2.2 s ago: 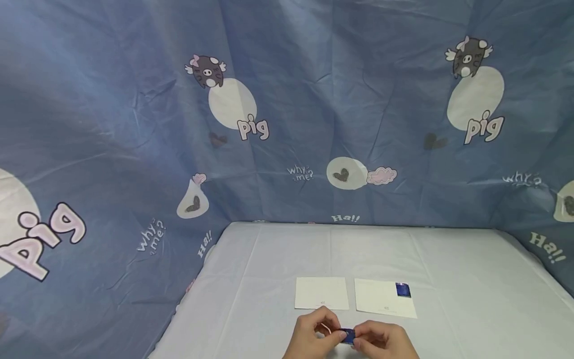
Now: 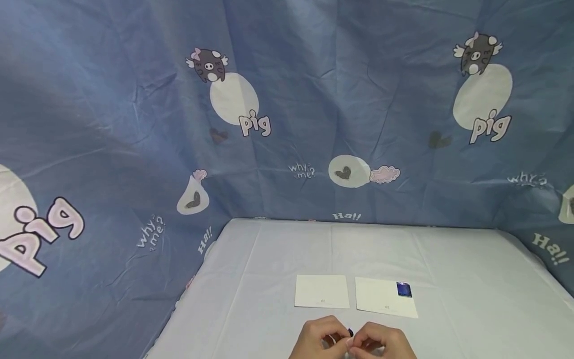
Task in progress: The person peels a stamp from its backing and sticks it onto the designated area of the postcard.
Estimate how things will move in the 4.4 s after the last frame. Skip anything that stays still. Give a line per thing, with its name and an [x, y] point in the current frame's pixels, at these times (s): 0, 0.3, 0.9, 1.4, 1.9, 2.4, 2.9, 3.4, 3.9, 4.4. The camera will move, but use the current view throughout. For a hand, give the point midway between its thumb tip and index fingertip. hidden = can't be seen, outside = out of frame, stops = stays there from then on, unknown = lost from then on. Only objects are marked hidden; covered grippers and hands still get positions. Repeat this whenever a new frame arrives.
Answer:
right hand: [344, 346] [344, 345] [345, 343] [346, 340] [345, 339] [346, 339] [347, 336] [350, 334] stops

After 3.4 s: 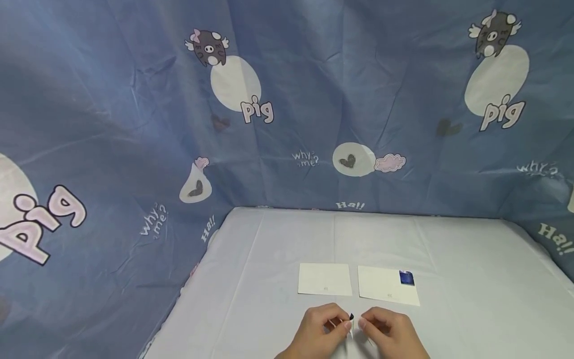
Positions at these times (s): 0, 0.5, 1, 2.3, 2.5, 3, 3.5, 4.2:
right hand: [352, 323] [352, 325] [355, 324] [367, 334] [368, 334] [356, 322] [349, 325] [349, 325]

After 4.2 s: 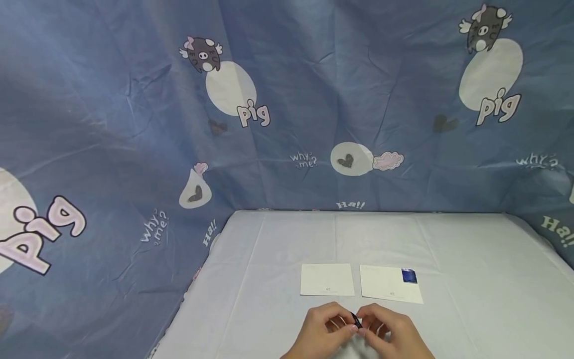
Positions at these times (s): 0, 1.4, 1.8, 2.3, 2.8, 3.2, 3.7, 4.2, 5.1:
right hand: [350, 325] [356, 322] [357, 321] [358, 316] [351, 316] stops

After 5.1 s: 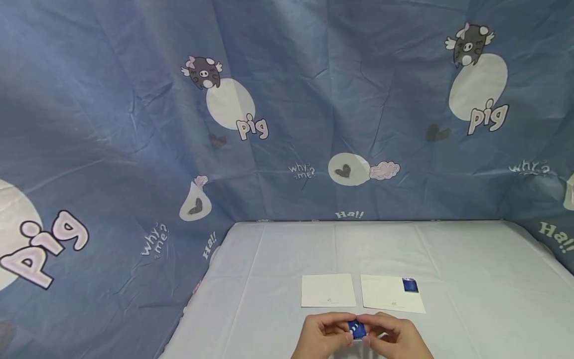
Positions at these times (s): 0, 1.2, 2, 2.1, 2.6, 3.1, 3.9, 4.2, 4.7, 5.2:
blue stamp: [357, 329] [360, 327] [361, 311] [361, 308] [358, 298] [353, 288] [347, 275] [344, 274] [343, 276] [343, 280]
left hand: [349, 328] [348, 326] [337, 307] [335, 305] [319, 289] [302, 283] [303, 286] stops
right hand: [354, 327] [355, 325] [356, 310] [356, 308] [354, 298] [349, 287] [343, 274] [340, 273] [339, 275] [340, 278]

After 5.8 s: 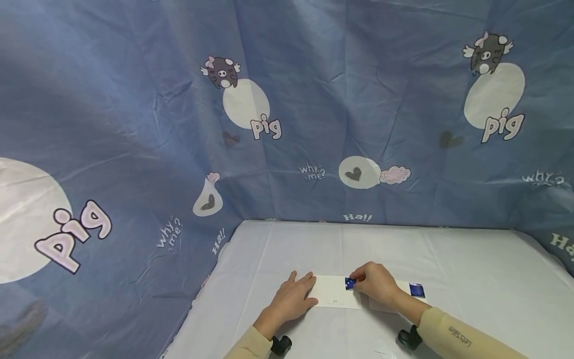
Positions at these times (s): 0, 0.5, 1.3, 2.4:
right hand: [347, 283] [348, 284] [337, 299] [343, 309]

